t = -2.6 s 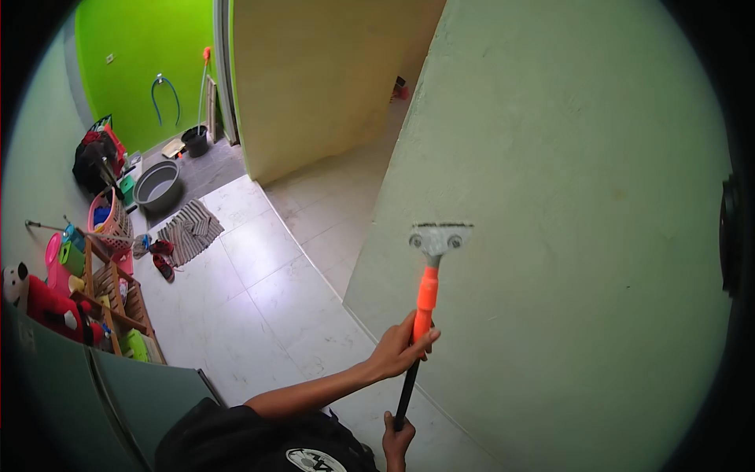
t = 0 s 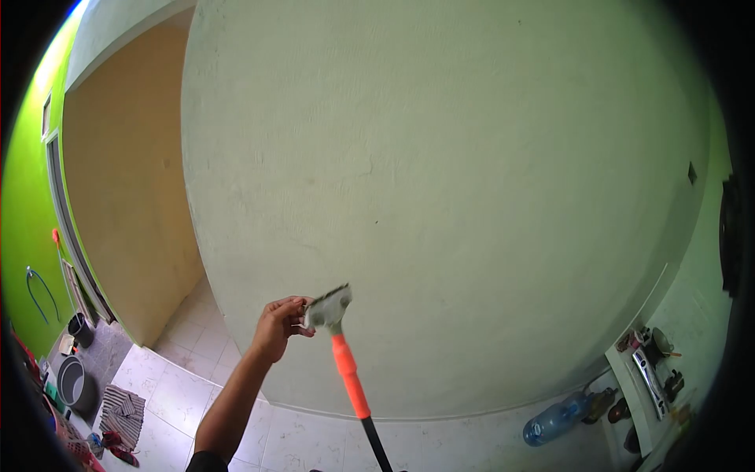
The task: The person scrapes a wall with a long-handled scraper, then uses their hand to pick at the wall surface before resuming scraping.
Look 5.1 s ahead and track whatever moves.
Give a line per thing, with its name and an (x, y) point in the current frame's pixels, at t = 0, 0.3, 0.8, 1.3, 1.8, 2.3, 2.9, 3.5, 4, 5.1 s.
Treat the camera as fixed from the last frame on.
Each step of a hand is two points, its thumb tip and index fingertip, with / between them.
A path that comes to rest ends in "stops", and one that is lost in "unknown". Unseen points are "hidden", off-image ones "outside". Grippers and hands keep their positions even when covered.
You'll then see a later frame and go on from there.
long-handled orange and black scraper: hidden (425, 327) (471, 246) (473, 269) (499, 260) (490, 272) (501, 262) (526, 242) (530, 247) (521, 240)

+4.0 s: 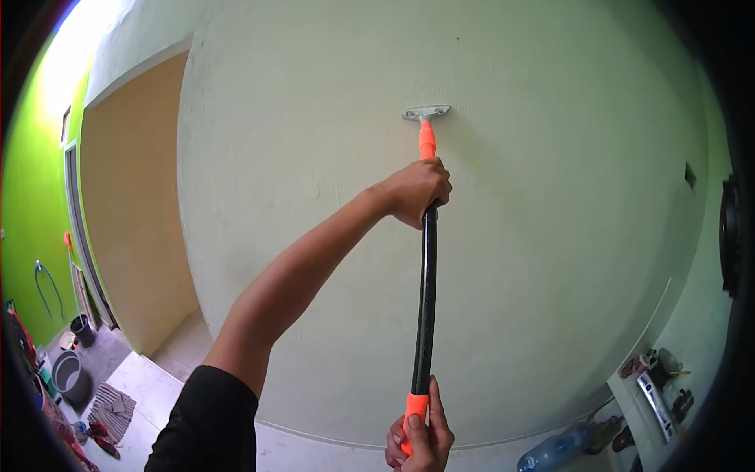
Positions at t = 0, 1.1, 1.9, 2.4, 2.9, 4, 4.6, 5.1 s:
long-handled orange and black scraper: (429, 265) (415, 257) (407, 248) (396, 253) (370, 319) (375, 331) (377, 341) (372, 342)
left hand: (426, 205)/(426, 199) (409, 203)/(406, 198) (402, 195)/(398, 189) (392, 201)/(388, 195) (374, 276)/(368, 274) (376, 289)/(368, 292) (377, 302)/(370, 307) (372, 305)/(364, 310)
right hand: (415, 411)/(430, 376) (409, 409)/(424, 373) (403, 402)/(419, 366) (391, 406)/(408, 371) (359, 456)/(378, 430) (394, 454)/(405, 430) stops

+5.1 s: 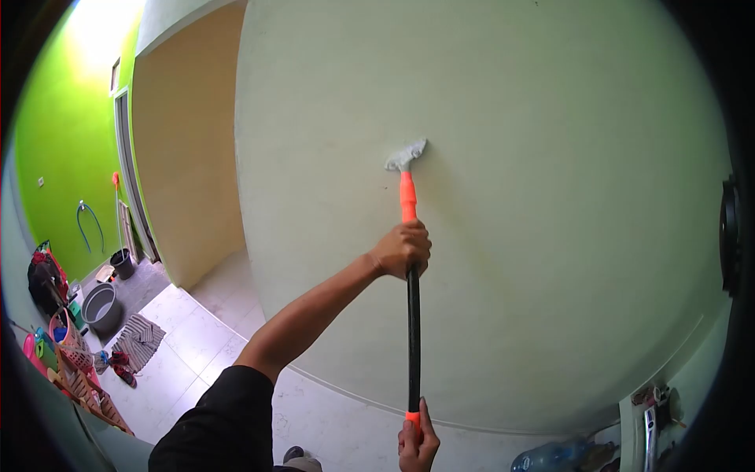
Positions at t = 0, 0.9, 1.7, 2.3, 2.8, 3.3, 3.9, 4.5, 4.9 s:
long-handled orange and black scraper: (413, 297) (410, 277) (423, 276) (425, 279) (420, 286) (410, 299) (422, 271) (399, 189) (378, 176)
left hand: (421, 259)/(411, 262) (417, 244)/(407, 245) (429, 241)/(419, 241) (431, 245)/(421, 246) (428, 248)/(418, 251) (419, 259)/(409, 262) (428, 234)/(418, 235) (403, 149)/(393, 146) (388, 142)/(377, 138)
right hand: (408, 421)/(420, 402) (400, 416)/(411, 397) (405, 418)/(420, 398) (409, 417)/(420, 398) (405, 418)/(420, 399) (398, 422)/(412, 402) (409, 409)/(422, 389) (394, 353)/(414, 323) (360, 338)/(384, 311)

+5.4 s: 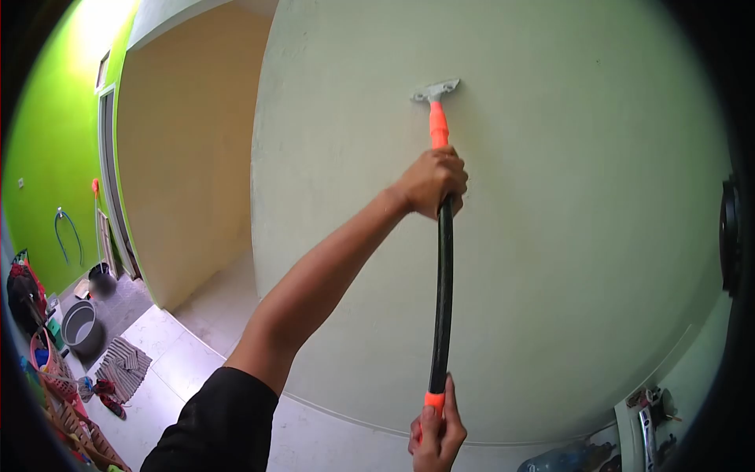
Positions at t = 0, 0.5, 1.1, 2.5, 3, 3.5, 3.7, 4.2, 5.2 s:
long-handled orange and black scraper: (446, 248) (427, 246) (401, 277) (365, 260) (340, 258) (317, 264) (320, 268) (331, 320) (491, 369)
left hand: (449, 206)/(440, 205) (434, 202)/(426, 203) (415, 229)/(404, 229) (378, 208)/(367, 209) (353, 212)/(345, 212) (334, 214)/(320, 221) (333, 220)/(321, 226) (341, 278)/(328, 283) (481, 392)/(487, 363)
right hand: (424, 412)/(440, 384) (406, 409)/(427, 381) (387, 424)/(407, 398) (358, 406)/(376, 379) (340, 401)/(358, 375) (325, 400)/(342, 375) (330, 399)/(345, 376) (335, 438)/(350, 419) outside

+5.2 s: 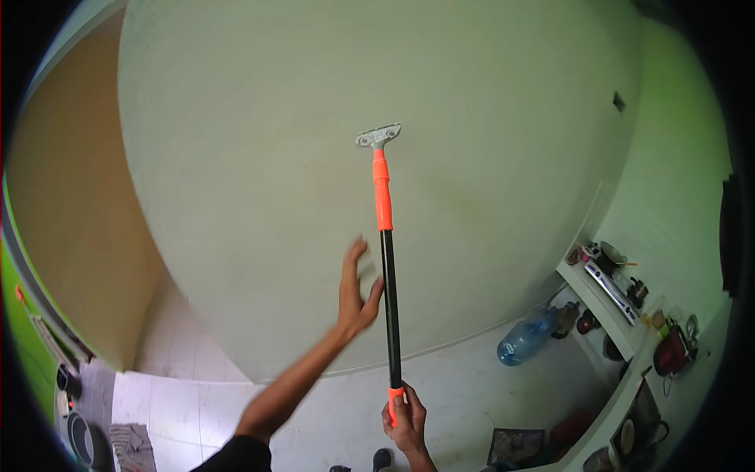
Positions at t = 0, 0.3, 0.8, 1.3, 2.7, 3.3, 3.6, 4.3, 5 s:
long-handled orange and black scraper: (388, 260) (419, 237) (461, 221) (523, 170) (548, 138) (552, 143) (550, 155) (548, 140) (554, 119)
left hand: (384, 279)/(376, 252) (424, 359)/(428, 355) (485, 314)/(484, 316) (537, 231)/(532, 233) (568, 209)/(563, 212) (576, 218)/(572, 221) (573, 224)/(569, 228) (568, 211)/(563, 215) (575, 186)/(571, 192)
right hand: (397, 395)/(391, 383) (417, 373)/(407, 359) (512, 228)/(508, 220) (514, 108)/(510, 114) (524, 73)/(521, 79) (524, 78)/(523, 85) (524, 86)/(522, 94) (525, 72)/(523, 81) (530, 55)/(527, 62)

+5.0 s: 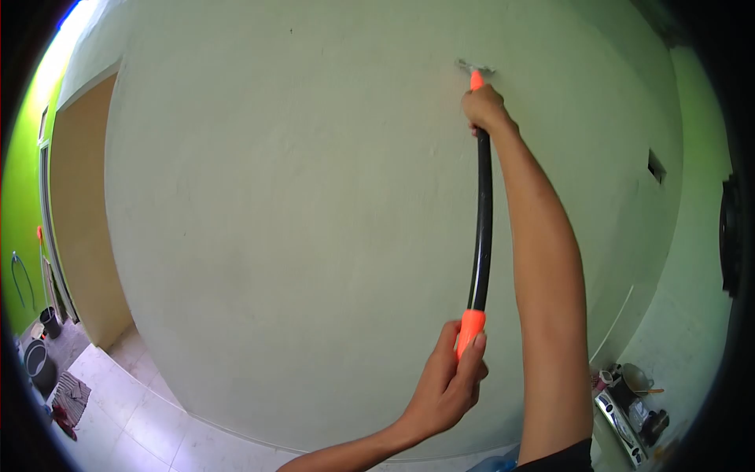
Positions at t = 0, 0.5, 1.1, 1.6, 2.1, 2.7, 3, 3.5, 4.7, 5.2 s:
long-handled orange and black scraper: (485, 189) (460, 226) (426, 287) (427, 300) (428, 307) (430, 296) (426, 304) (442, 270) (363, 364) (352, 309)
left hand: (483, 330)/(485, 337) (438, 368)/(442, 373) (394, 420)/(396, 436) (405, 431)/(406, 448) (411, 439)/(414, 456) (406, 432)/(407, 450) (404, 433)/(407, 447) (416, 413)/(418, 430) (364, 469)/outside (344, 435)/(348, 454)
right hand: (468, 93)/(470, 106) (455, 127)/(461, 141) (429, 202)/(434, 216) (428, 207)/(433, 222) (426, 211)/(429, 229) (427, 189)/(428, 219) (426, 195)/(428, 218) (438, 166)/(437, 190) (354, 291)/(366, 302) (350, 231)/(356, 242)

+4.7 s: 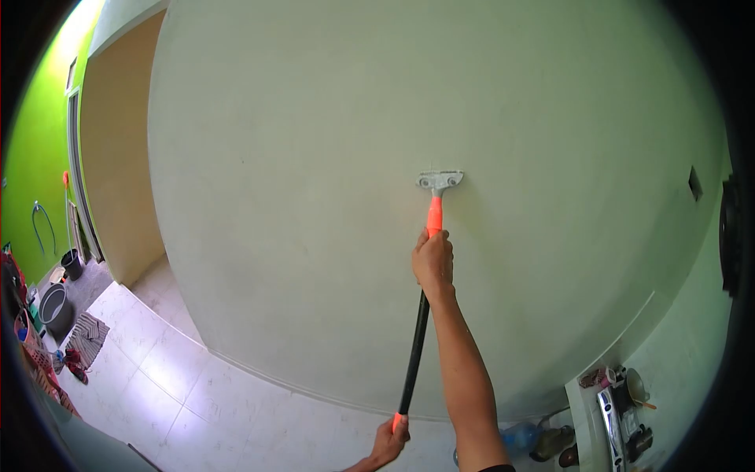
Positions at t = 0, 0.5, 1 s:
long-handled orange and black scraper: (423, 307) (427, 247) (436, 211)
left hand: (403, 417)/(405, 433) (397, 378)/(395, 399) (403, 354)/(401, 384)
right hand: (425, 232)/(432, 245) (433, 171)/(435, 184) (436, 126)/(434, 146)

